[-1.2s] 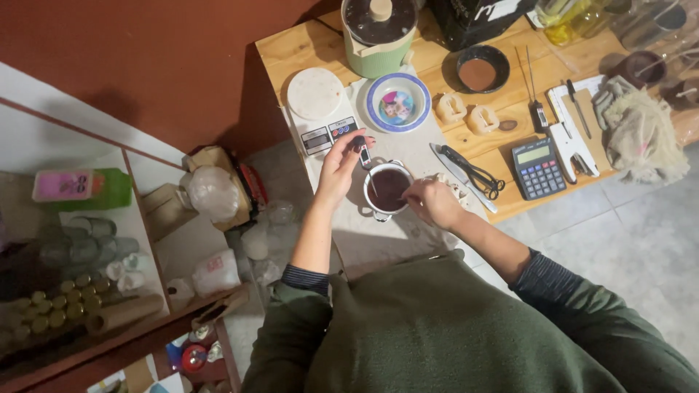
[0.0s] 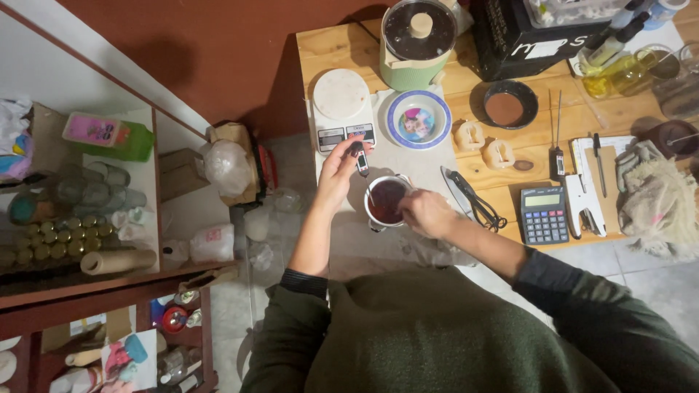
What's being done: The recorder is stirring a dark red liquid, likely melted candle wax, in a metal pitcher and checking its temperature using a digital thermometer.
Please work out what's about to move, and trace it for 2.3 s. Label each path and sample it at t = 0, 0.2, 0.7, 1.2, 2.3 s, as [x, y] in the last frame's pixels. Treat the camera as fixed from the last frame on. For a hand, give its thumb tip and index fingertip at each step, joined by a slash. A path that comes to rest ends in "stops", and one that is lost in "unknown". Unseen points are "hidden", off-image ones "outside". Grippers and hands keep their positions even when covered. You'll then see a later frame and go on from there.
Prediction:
thin metal stirring utensil: [400, 210] [405, 183] stops
right hand: [408, 212]/[403, 209] [413, 198]/[411, 193] [414, 201]/[412, 196] [413, 210]/[410, 206] [417, 208]/[411, 201]

